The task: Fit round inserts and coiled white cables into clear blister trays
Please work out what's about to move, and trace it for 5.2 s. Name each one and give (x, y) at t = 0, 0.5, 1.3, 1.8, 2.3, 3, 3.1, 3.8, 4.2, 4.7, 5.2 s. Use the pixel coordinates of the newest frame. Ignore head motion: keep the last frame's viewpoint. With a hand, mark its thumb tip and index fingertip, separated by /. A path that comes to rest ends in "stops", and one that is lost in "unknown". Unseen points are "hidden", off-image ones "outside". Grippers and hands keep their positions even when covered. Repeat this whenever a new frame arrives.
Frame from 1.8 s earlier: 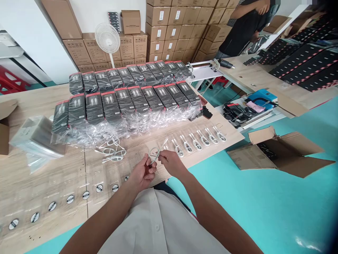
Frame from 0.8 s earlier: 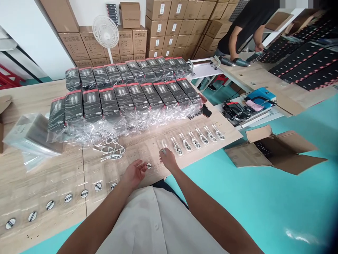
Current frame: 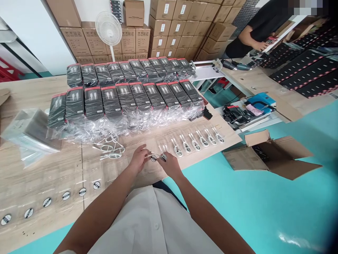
coiled white cable: (162, 157) (155, 166) (150, 164) (151, 162) (152, 165) (148, 163) (148, 162) (151, 165) (150, 164) stops
clear blister tray with round insert: (152, 153) (150, 163) (148, 164) (149, 161) (151, 164) (146, 161) (146, 161) (148, 165) (148, 163) stops
left hand: (150, 151)/(147, 145) (149, 157)/(145, 153) (146, 147)/(143, 151) (148, 147)/(144, 145) (150, 148)/(147, 149) (144, 146)/(142, 148) (146, 146)/(143, 147) (153, 150)/(148, 149) (149, 146)/(147, 148) (144, 144)/(144, 147) (142, 146)/(141, 147)
right hand: (159, 159)/(161, 160) (148, 158)/(151, 162) (147, 160)/(147, 161) (152, 153)/(149, 156) (151, 156)/(152, 161) (153, 164)/(153, 163) (154, 163)/(154, 162) (154, 157)/(153, 161) (153, 159)/(152, 159) (157, 167)/(153, 161) (155, 170)/(153, 162)

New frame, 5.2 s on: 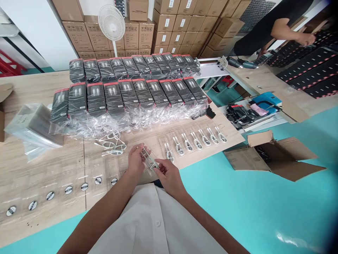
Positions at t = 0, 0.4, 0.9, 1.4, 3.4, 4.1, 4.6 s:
coiled white cable: (149, 159) (150, 162) (152, 167) (149, 159) hidden (159, 156) (159, 156)
clear blister tray with round insert: (149, 159) (150, 161) (152, 167) (149, 160) hidden (159, 154) (159, 154)
left hand: (144, 143)/(143, 145) (146, 144)/(144, 147) (152, 148)/(150, 151) (149, 144)/(146, 148) unknown
right hand: (156, 168)/(155, 159) (156, 167)/(157, 165) (152, 161)/(154, 154) (152, 156)/(153, 160) (173, 173)/(174, 168) (179, 175)/(174, 173) (163, 175)/(161, 173)

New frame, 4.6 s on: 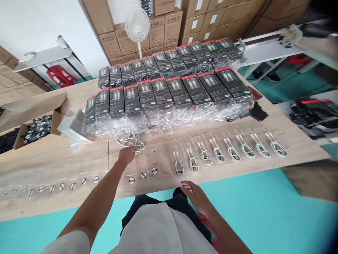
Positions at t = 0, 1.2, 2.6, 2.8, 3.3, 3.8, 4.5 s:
coiled white cable: (132, 147) (146, 171) (148, 173) (166, 167) (166, 164) (153, 170) (137, 171)
clear blister tray with round insert: (154, 163) (154, 163) (154, 163) (154, 163) (154, 163) (145, 161) (138, 168)
left hand: (133, 152)/(135, 150) (138, 171)/(135, 183) (143, 172)/(142, 180) (145, 174)/(149, 175) (148, 159)/(144, 152) (141, 158)/(139, 151) (133, 155)/(132, 156)
right hand: (181, 187)/(179, 184) (156, 164)/(147, 157) unknown

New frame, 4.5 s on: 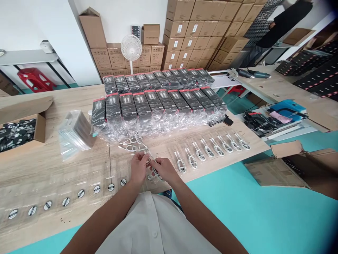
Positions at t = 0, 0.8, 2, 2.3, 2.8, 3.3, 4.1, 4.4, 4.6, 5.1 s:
coiled white cable: (154, 167) (152, 170) (151, 163) (151, 165) (153, 171) (153, 170) (165, 163) (165, 164) (163, 161) hidden
clear blister tray with round insert: (152, 167) (151, 169) (151, 163) (151, 163) (153, 169) (153, 169) (165, 160) (164, 161) (163, 158) hidden
coiled white cable: hidden hidden hidden hidden hidden hidden hidden (130, 146) (137, 149) (159, 150)
left hand: (150, 152)/(146, 154) (148, 152)/(144, 153) (146, 149)/(143, 151) (143, 148)/(142, 151) (152, 155)/(151, 155) (153, 156)/(151, 157) (139, 150)/(138, 149) (136, 151)/(136, 152) (139, 149)/(141, 152) (156, 152)/(153, 152)
right hand: (150, 162)/(152, 169) (151, 161)/(150, 166) (157, 165)/(154, 162) (157, 166)/(159, 157) (156, 171)/(155, 166) (151, 172)/(152, 165) (165, 171)/(168, 158) (163, 172)/(163, 162) (159, 163)/(160, 152) (160, 144)/(155, 149)

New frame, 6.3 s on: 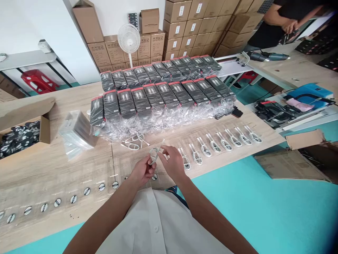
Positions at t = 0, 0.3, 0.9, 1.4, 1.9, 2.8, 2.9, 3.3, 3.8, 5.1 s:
coiled white cable: (154, 155) (156, 160) (158, 165) (160, 158) (151, 169) (151, 168) (150, 168) (151, 168) (147, 163) (150, 164)
clear blister tray with round insert: (154, 174) (154, 174) (154, 174) (148, 164) (137, 170) (139, 172) (139, 172) (138, 173) (137, 171) (137, 171)
left hand: (151, 152)/(149, 162) (155, 155)/(151, 166) (143, 165)/(142, 167) (152, 157)/(150, 154) (147, 155)/(144, 154) (144, 152)/(140, 155) (143, 152)/(140, 155) (145, 152)/(142, 153) (143, 150)/(140, 154) (144, 151)/(142, 148)
right hand: (159, 151)/(158, 149) (157, 148)/(156, 150) (158, 170)/(160, 165) (158, 159)/(159, 157) (144, 157)/(147, 164) (145, 161)/(147, 165) (145, 161)/(147, 165) (148, 160)/(149, 164) (146, 160)/(149, 164) (149, 156)/(150, 158)

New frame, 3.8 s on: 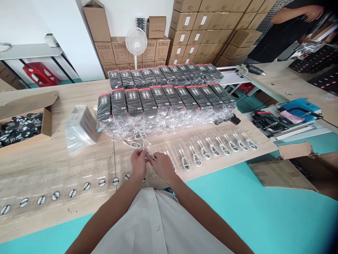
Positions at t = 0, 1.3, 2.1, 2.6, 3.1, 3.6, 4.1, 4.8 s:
coiled white cable: (151, 161) (154, 162) (153, 160) (153, 160) (153, 167) (152, 168) (153, 162) (161, 170)
clear blister tray with round insert: (151, 162) (154, 160) (155, 159) (155, 159) (156, 166) (156, 167) (157, 160) (165, 166)
left hand: (147, 147)/(144, 151) (150, 148)/(147, 146) (148, 146)/(146, 147) (148, 145)/(148, 146) (152, 152)/(150, 154) (153, 151)/(150, 153) (152, 155)/(151, 148) (160, 167)/(160, 162)
right hand: (149, 158)/(152, 162) (153, 153)/(154, 156) (157, 161)/(152, 157) (159, 157)/(158, 163) (155, 172)/(158, 172) (152, 165)/(153, 167) (155, 171)/(152, 167) (164, 171)/(164, 168)

